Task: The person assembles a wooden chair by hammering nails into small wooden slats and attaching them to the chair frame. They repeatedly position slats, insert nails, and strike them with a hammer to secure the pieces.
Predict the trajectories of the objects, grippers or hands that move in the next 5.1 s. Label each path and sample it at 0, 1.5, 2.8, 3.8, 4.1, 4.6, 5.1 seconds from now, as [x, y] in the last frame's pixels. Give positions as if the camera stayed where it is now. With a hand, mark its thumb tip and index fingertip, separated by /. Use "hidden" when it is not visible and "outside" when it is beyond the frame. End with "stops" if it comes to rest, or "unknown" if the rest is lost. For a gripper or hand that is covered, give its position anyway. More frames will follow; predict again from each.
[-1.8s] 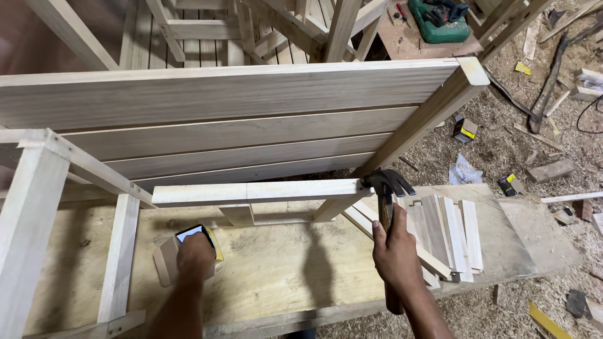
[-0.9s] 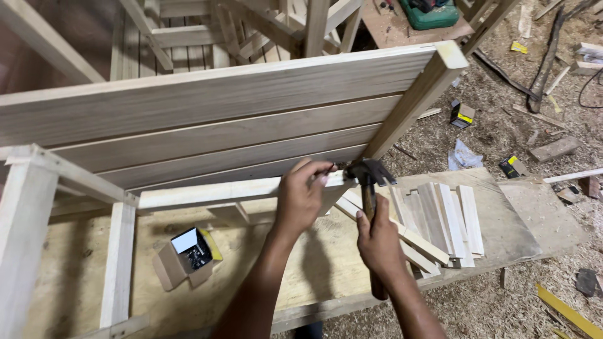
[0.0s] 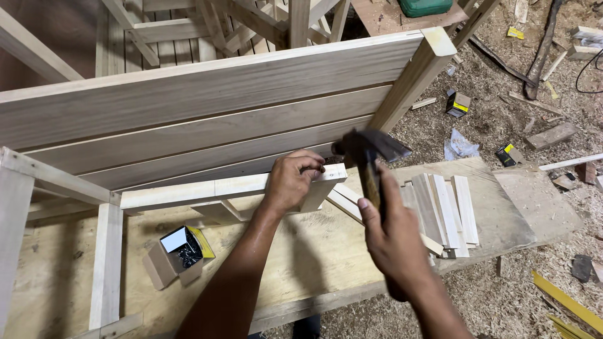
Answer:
claw hammer with wooden handle: [375, 191] [409, 181] [378, 210] [376, 199] [420, 150] [378, 198] [379, 193]
small steel nail: [322, 169] [316, 179] stops
left hand: [314, 171]/[322, 168] [306, 174]/[324, 154] [310, 187]/[311, 177] [316, 187]/[313, 168] [315, 183]/[313, 172] [323, 185]/[319, 171] [332, 182]/[311, 169]
right hand: [361, 199]/[377, 164] [369, 215]/[400, 170] [366, 216]/[384, 186] [361, 201]/[377, 171] [402, 187]/[421, 138] [372, 205]/[381, 178] [369, 197]/[381, 167]

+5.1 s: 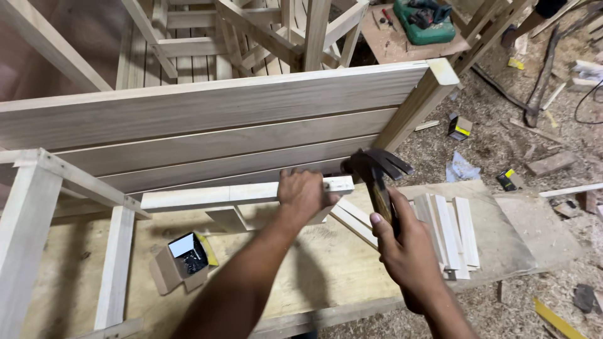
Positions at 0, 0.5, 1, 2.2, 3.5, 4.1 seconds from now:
claw hammer with wooden handle: [383, 209] [386, 169] [378, 136] [410, 183] [380, 205] [375, 213]
small wooden chair side frame: [249, 197] [248, 212] [249, 216] [251, 197] stops
left hand: [336, 196]/[317, 183] [345, 219]/[318, 191] [345, 223]/[322, 197] [320, 197]/[325, 189] [314, 195]/[321, 185] [310, 195]/[316, 186]
right hand: [373, 212]/[385, 184] [380, 176]/[376, 159] [371, 146]/[363, 144] [392, 198]/[404, 164] [367, 199]/[376, 173] [363, 206]/[374, 186]

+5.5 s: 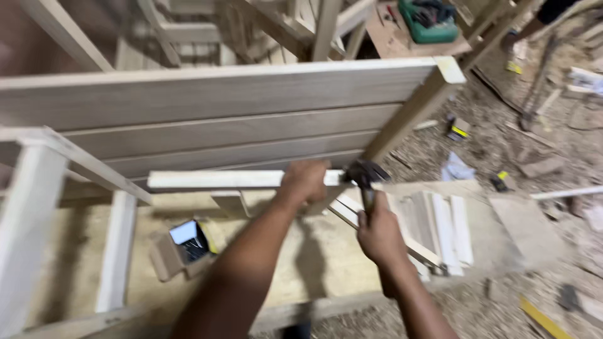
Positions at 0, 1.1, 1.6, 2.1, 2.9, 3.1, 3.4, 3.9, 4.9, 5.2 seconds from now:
claw hammer with wooden handle: [372, 213] [286, 176] [288, 175] [289, 174] [285, 175] [284, 173] [283, 174] [284, 176] [300, 195] [291, 188]
small wooden chair side frame: [254, 184] [272, 185] [271, 182] [271, 183] [271, 184] [272, 183] [270, 183] [269, 184] [263, 183] [263, 183]
small steel nail: hidden hidden hidden hidden hidden [191, 186] [188, 171] [211, 166] [229, 174] [232, 174]
left hand: [316, 187]/[322, 173] [187, 243]/[191, 232] [204, 251]/[209, 253] [207, 253]/[210, 255] [199, 208]/[205, 209] [201, 191]/[208, 183] [202, 171]/[209, 171] [233, 164]/[237, 166] [247, 175]/[252, 172] [252, 176]/[254, 174]
right hand: [360, 210]/[372, 203] [272, 173]/[282, 163] [275, 173]/[286, 164] [275, 173]/[286, 161] [274, 174]/[284, 163] [273, 173]/[283, 163] [272, 174]/[282, 162] [271, 176]/[281, 162] [282, 196]/[295, 164] [273, 194]/[284, 155]

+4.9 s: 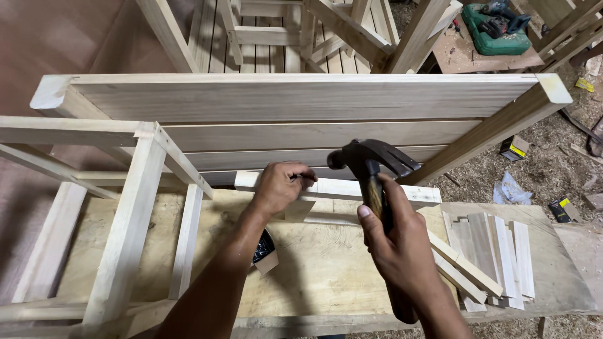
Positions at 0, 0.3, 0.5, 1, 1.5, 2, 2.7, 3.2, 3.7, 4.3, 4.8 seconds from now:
claw hammer with wooden handle: [379, 209] [373, 202] [352, 214] [439, 185] [363, 214] [352, 216] [347, 264] [349, 243] [380, 244] [373, 245] [362, 260]
small wooden chair side frame: [335, 193] [335, 193] [335, 193] [335, 193] [335, 193] [335, 193] [335, 192] [349, 188] [376, 193] stops
small steel nail: [309, 180] [310, 181] [309, 179] [312, 180] [312, 178] [365, 186] stops
left hand: [310, 180]/[315, 177] [314, 181]/[316, 180] [310, 181]/[316, 178] [316, 179]/[318, 178] [311, 182]/[317, 179] [297, 184]/[316, 158] [296, 198]/[295, 186] [308, 196]/[307, 183] [338, 202]/[330, 184] [334, 197]/[327, 184] [334, 196]/[329, 182]
right hand: [361, 209]/[374, 176] [354, 206]/[366, 166] [338, 209]/[351, 176] [393, 202]/[434, 144] [346, 206]/[363, 169] [340, 210]/[355, 180] [338, 256]/[342, 241] [347, 220]/[345, 219] [381, 217]/[378, 214] [371, 222]/[367, 219] [350, 249]/[358, 230]

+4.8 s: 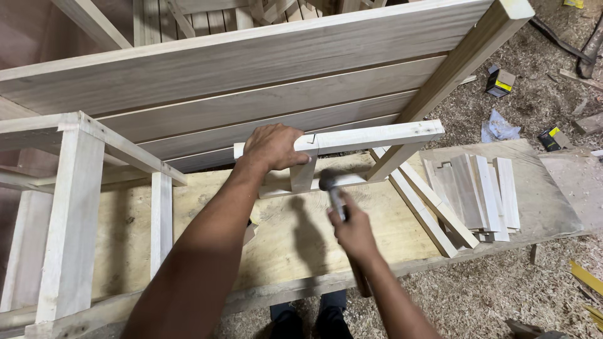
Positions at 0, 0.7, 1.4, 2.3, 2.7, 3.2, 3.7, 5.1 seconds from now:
claw hammer with wooden handle: [344, 219] [296, 203] [298, 213] [356, 177] [364, 181] [385, 189] [355, 189] [363, 219]
left hand: [305, 162]/[300, 149] [304, 158]/[301, 137] [305, 159]/[302, 139] [312, 170]/[308, 155] [309, 166]/[304, 155] [314, 166]/[304, 150] stops
right hand: [330, 211]/[338, 191] [293, 210]/[289, 188] [301, 221]/[297, 201] [344, 178]/[356, 150] [349, 175]/[360, 145] [378, 188]/[371, 177] [349, 188]/[345, 188] [351, 203]/[353, 203]

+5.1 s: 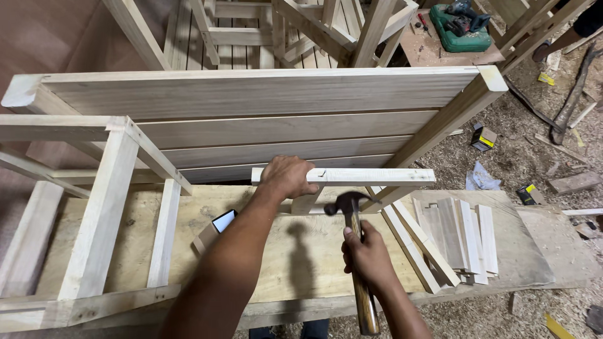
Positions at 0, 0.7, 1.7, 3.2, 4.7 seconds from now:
claw hammer with wooden handle: [356, 245] [362, 217] [367, 221] [363, 213] [359, 199]
small steel nail: hidden hidden hidden [292, 164] [309, 173]
left hand: [318, 192]/[306, 179] [316, 189]/[314, 170] [314, 193]/[309, 176] [280, 144]/[280, 139] [310, 173]/[313, 168]
right hand: [346, 228]/[348, 229] [350, 208]/[361, 198] [354, 212]/[363, 204] [350, 205]/[363, 202] [345, 201]/[359, 164]

